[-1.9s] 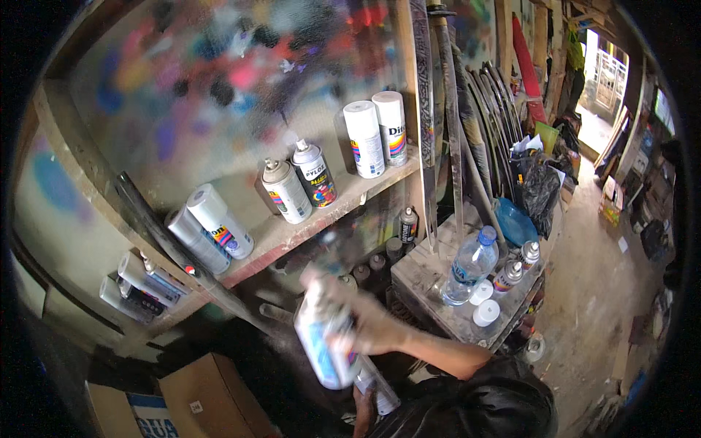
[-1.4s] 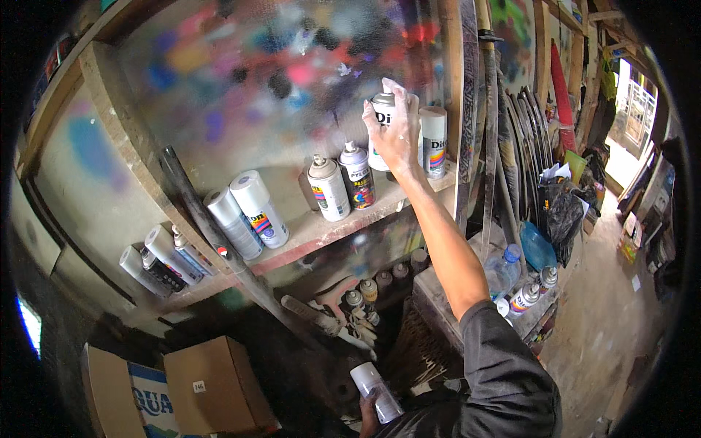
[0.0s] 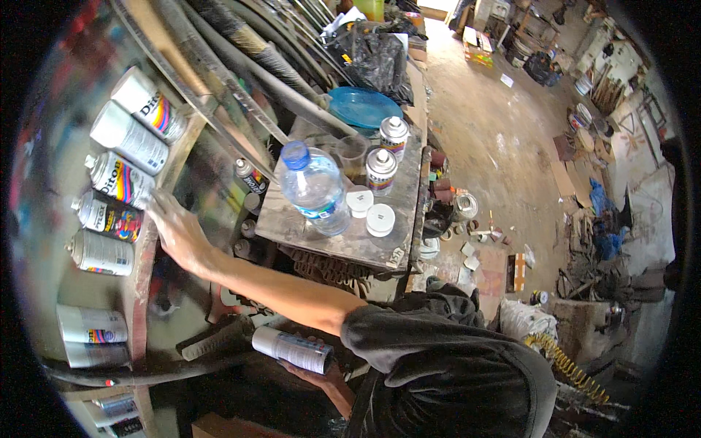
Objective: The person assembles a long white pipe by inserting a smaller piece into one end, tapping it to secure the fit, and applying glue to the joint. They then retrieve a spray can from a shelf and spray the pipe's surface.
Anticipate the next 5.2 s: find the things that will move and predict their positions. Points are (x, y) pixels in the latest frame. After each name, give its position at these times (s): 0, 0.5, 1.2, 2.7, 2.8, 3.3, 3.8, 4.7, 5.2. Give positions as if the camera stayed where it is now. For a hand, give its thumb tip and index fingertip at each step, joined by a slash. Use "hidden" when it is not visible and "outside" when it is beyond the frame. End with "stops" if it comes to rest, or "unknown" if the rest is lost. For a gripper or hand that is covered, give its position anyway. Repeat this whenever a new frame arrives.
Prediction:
white spray can with rainbow label: (301, 353) (359, 348) (489, 305) (516, 265) (519, 273) (513, 284) (515, 277) (500, 265) (517, 257)
white spray can cap: (266, 341) (318, 345) (463, 310) (487, 259) (490, 273) (485, 282) (483, 281) (527, 274) (362, 235)
left hand: (291, 356)/(280, 344) (350, 355)/(341, 346) (514, 294)/(479, 315) (497, 298)/(472, 290) (501, 285)/(478, 276) (480, 283)/(472, 275) (468, 287)/(472, 266) (529, 282)/(517, 283) (351, 230)/(320, 251)
right hand: (163, 222)/(149, 194) (367, 344)/(356, 338) (483, 286)/(472, 284) (510, 257)/(489, 264) (505, 255)/(488, 273) (523, 292)/(499, 291) (522, 289)/(496, 271) (518, 270)/(507, 274) (512, 235)/(498, 253)

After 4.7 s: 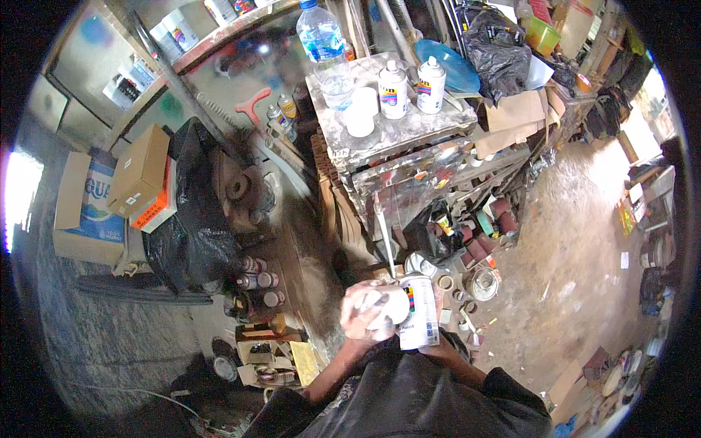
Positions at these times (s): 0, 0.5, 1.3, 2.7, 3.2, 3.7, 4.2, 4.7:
white spray can with rainbow label: (416, 313) (429, 317) (381, 314) (410, 315) (410, 319) (409, 306) (462, 339) (456, 383)
white spray can cap: (390, 306) (336, 119) stops
long curved white pipe: (384, 234) (384, 234) (384, 234) (384, 234) (384, 234) (384, 234) (384, 234) (371, 249)
left hand: (379, 312)/(365, 285) (334, 110)/(305, 102) (387, 327)/(386, 300) (417, 335)/(408, 297) (413, 341)/(413, 300) (415, 326)/(400, 284) (390, 258)/(404, 242) (361, 241)/(369, 233)
right hand: (420, 340)/(412, 332) (451, 291)/(420, 286) (422, 287)/(414, 284) (435, 282)/(427, 284) (432, 300)/(426, 285) (420, 302)/(423, 273) (488, 318)/(460, 306) (478, 370)/(464, 342)

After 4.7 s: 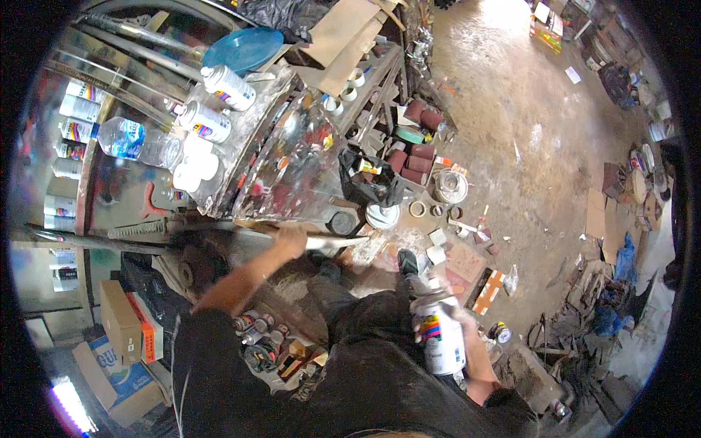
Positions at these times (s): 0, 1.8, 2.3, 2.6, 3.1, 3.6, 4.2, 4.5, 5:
white spray can with rainbow label: (440, 334) (558, 363) (601, 358) (604, 379) (553, 420) (586, 395) (629, 334) (603, 373) (582, 418)
long curved white pipe: (312, 242) (558, 169) (632, 239) (632, 297) (609, 314) (626, 291) (632, 293) (645, 329) hidden
left hand: (295, 246)/(298, 233) (427, 301)/(427, 293) (496, 348)/(504, 333) (604, 337)/(608, 325) (619, 325)/(623, 318) (626, 305)/(629, 301) (630, 302)/(631, 302) (646, 323)/(648, 330) unknown
right hand: (453, 312)/(428, 286) (587, 371)/(607, 317) (614, 362)/(624, 319) (613, 388)/(625, 361) outside (578, 413)/(589, 398) (618, 359)/(605, 364) (590, 396)/(590, 395) (576, 430)/(577, 429)

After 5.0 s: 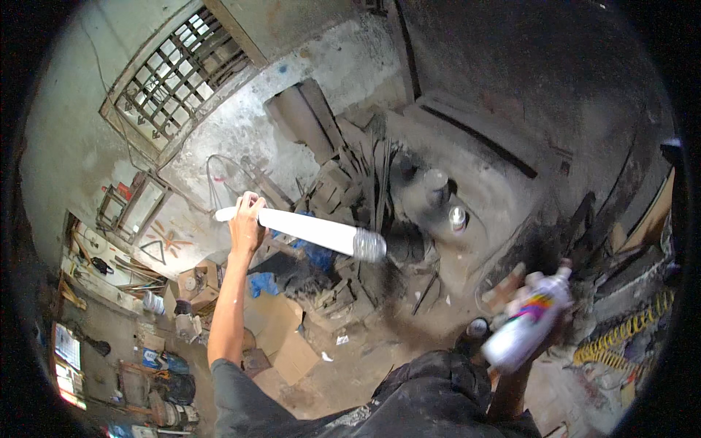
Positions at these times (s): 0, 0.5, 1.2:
white spray can with rainbow label: (528, 321) (576, 283) (446, 320)
long curved white pipe: (287, 223) (293, 218) (306, 158)
left hand: (263, 223)/(262, 208) (256, 177)/(255, 165) (284, 174)/(285, 157)
right hand: (549, 301)/(531, 277) (561, 263)/(540, 241) (489, 306)/(448, 255)

